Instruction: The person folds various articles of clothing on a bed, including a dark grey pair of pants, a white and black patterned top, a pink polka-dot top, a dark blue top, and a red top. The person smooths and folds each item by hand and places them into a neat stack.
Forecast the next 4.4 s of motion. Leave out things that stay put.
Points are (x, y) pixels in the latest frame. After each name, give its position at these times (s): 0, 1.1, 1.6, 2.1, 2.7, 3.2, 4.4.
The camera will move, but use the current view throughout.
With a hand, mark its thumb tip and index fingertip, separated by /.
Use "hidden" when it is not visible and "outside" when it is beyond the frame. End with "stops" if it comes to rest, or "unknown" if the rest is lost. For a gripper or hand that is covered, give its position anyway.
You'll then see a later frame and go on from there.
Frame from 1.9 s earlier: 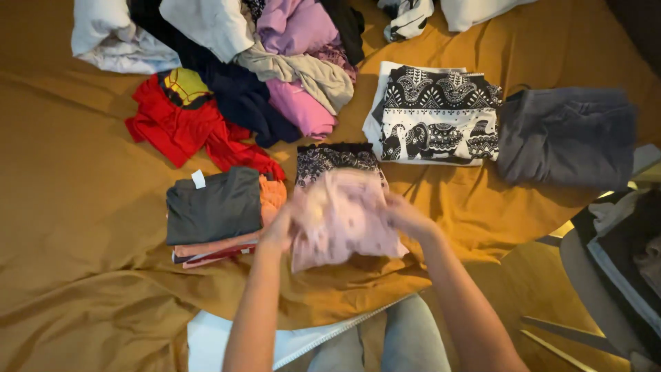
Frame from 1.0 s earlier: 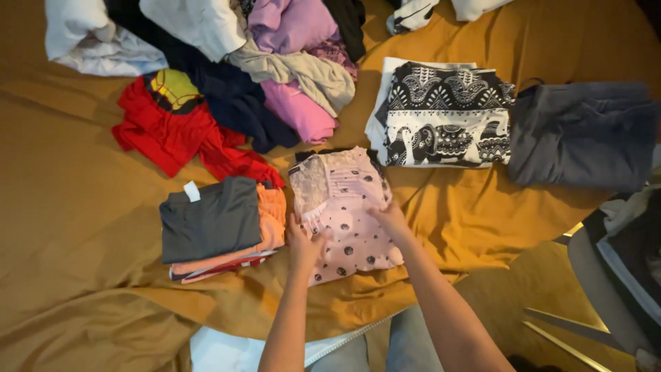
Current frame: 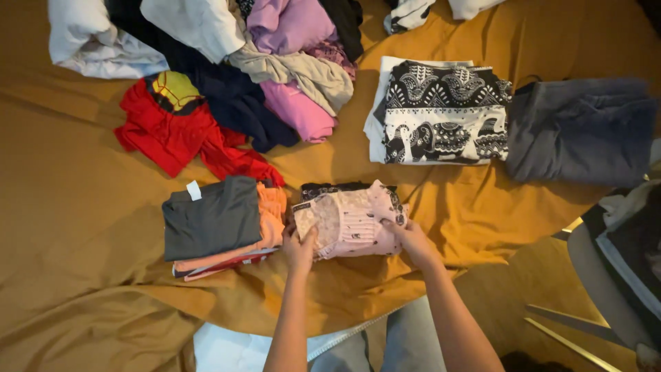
pink polka-dot top: (349, 221) (210, 232) (198, 232) stops
black floral patterned shorts: (333, 189) (211, 189) (196, 187) (197, 184) (179, 189) stops
navy blue shorts: (244, 107) (244, 107) (244, 107) (244, 107) (244, 107) (244, 107) (338, 205)
left hand: (318, 231)/(310, 227) (195, 229)/(143, 228) (240, 197)/(210, 188) (240, 197)/(211, 192) (237, 195)/(210, 191) (237, 196)/(211, 190) (293, 203)/(283, 192)
right hand: (386, 225)/(386, 227) (268, 231)/(270, 215) (260, 217)/(272, 189) (267, 177)/(273, 164) (332, 151)/(329, 147) (271, 165)/(275, 140) (399, 245)/(401, 246)

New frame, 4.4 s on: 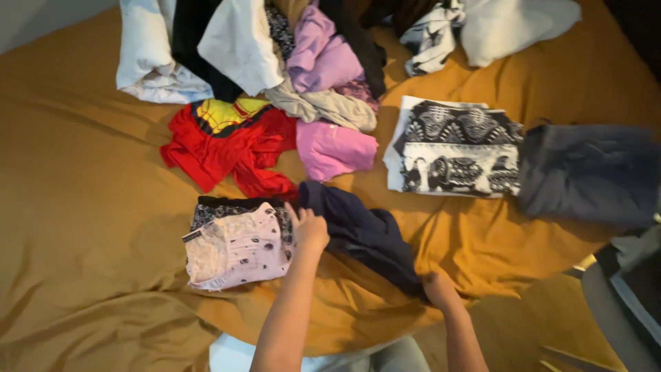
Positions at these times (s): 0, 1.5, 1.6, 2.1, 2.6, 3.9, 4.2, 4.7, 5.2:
navy blue shorts: (364, 236) (435, 235) (424, 238) (424, 222) (422, 243) (435, 236) (431, 249) (430, 290) (433, 290)
left hand: (326, 229)/(317, 218) (476, 314)/(477, 314) (539, 366)/outside (453, 311)/(463, 310) (391, 287)/(412, 285) (379, 290)/(376, 272) (383, 272)/(369, 265) (502, 355)/(506, 331) (453, 331)/(455, 297)
right hand: (423, 279)/(425, 281) (519, 290)/(542, 260) (483, 297)/(507, 266) (513, 275)/(513, 261) (591, 316)/(567, 305) (606, 339)/(618, 331) (602, 324)/(622, 313) outside/(543, 364) (555, 350)/(568, 323)

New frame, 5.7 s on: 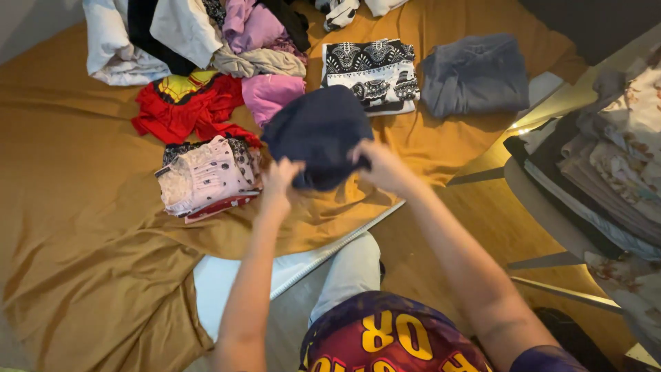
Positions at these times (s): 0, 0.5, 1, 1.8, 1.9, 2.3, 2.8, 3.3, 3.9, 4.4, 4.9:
navy blue shorts: (318, 136) (325, 188) (322, 165) (323, 167) (324, 170) (379, 179) (484, 58) (477, 60) stops
left hand: (293, 189)/(302, 167) (315, 251)/(320, 241) (306, 200)/(302, 200) (307, 198)/(289, 201) (309, 198)/(300, 206) (347, 192)/(344, 183) (435, 86)/(430, 64) (464, 110)/(463, 71) (452, 123)/(453, 88) (411, 148)/(418, 119) (356, 151)/(356, 119)
right hand: (360, 171)/(357, 160) (366, 241)/(359, 231) (346, 182)/(354, 178) (349, 181)/(363, 173) (352, 181)/(360, 177) (410, 190)/(410, 187) (515, 87)/(527, 78) (458, 86)/(474, 68) (456, 98)/(477, 78) (410, 153)/(411, 141) (359, 148)/(360, 120)

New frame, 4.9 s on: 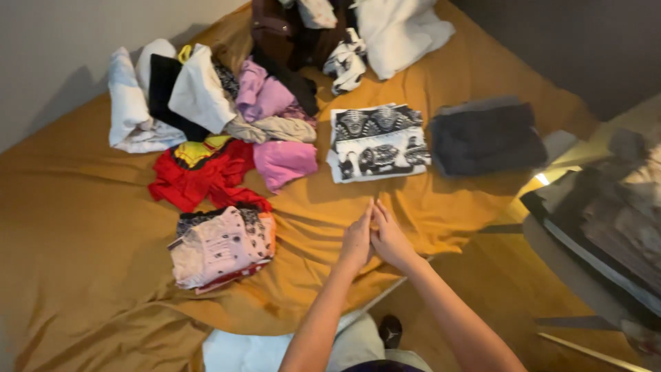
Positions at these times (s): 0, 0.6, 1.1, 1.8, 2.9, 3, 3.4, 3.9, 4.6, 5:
red top with yellow print: (205, 174) (205, 174) (210, 167) (314, 151) (450, 225) (442, 228) (357, 226) (328, 267) (316, 262) (295, 265)
left hand: (369, 231)/(368, 200) (266, 191)/(265, 188) (251, 173)/(252, 173) (330, 153)/(334, 135) (363, 204)/(365, 191) (326, 196)/(331, 183) (271, 200)/(281, 191) (334, 222)/(347, 198) (345, 203)/(335, 185) (326, 187)/(307, 171)
right hand: (372, 231)/(373, 202) (315, 204)/(319, 178) (318, 207)/(323, 185) (341, 161)/(336, 143) (518, 158)/(519, 156) (530, 152)/(531, 150) (434, 157)/(422, 160) (345, 216)/(343, 186) (356, 225)/(352, 220) (353, 227)/(345, 218)

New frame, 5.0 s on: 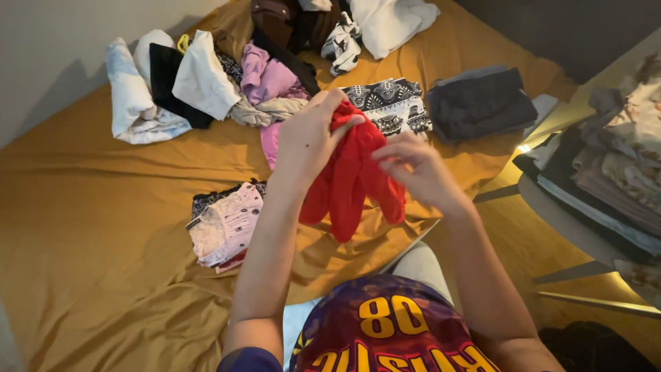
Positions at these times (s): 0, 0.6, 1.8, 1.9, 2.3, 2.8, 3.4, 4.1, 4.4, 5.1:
red top with yellow print: (351, 174) (365, 178) (350, 181) (349, 186) (348, 193) (356, 182) (336, 154) (349, 176) (349, 180) (347, 189)
left hand: (363, 120)/(343, 106) (393, 122)/(371, 116) (375, 136)/(353, 126) (378, 138)/(358, 127) (378, 133)/(357, 125) (385, 131)/(364, 124) (341, 94)/(320, 90) (319, 170)/(308, 156) (321, 161)/(314, 148) (380, 115)/(364, 107)
right hand: (383, 170)/(375, 162) (360, 186)/(369, 175) (356, 195)/(357, 189) (359, 186)/(360, 183) (352, 185)/(358, 168) (372, 207)/(372, 195) (416, 200)/(422, 197) (440, 203)/(436, 199) (408, 225)/(410, 219) (353, 252)/(347, 226)

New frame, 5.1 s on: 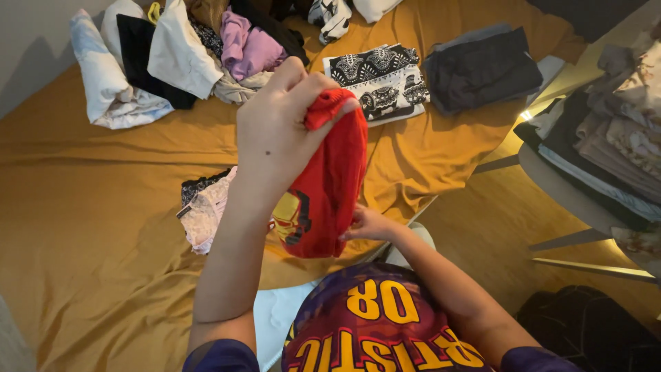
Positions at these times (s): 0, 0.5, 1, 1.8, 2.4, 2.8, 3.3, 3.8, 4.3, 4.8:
red top with yellow print: (328, 178) (324, 168) (327, 175) (333, 185) (280, 152) (327, 99) (340, 206) (343, 194) (453, 75) (388, 197)
left hand: (353, 103)/(333, 94) (341, 113)/(318, 106) (320, 115)/(288, 112) (335, 139)/(309, 133) (252, 84)/(224, 83) (269, 58)/(253, 51) (290, 263)/(288, 257) (295, 266)/(296, 257) (330, 106)/(325, 98) (299, 238)/(304, 228)
right hand: (342, 237)/(336, 209) (333, 234)/(345, 215) (361, 208)/(369, 199) (352, 200)/(358, 189) (386, 212)/(392, 211) (468, 162)/(483, 163) (448, 213)/(450, 206) (400, 158)/(398, 146) (627, 50)/(642, 38) (522, 191)/(518, 192)

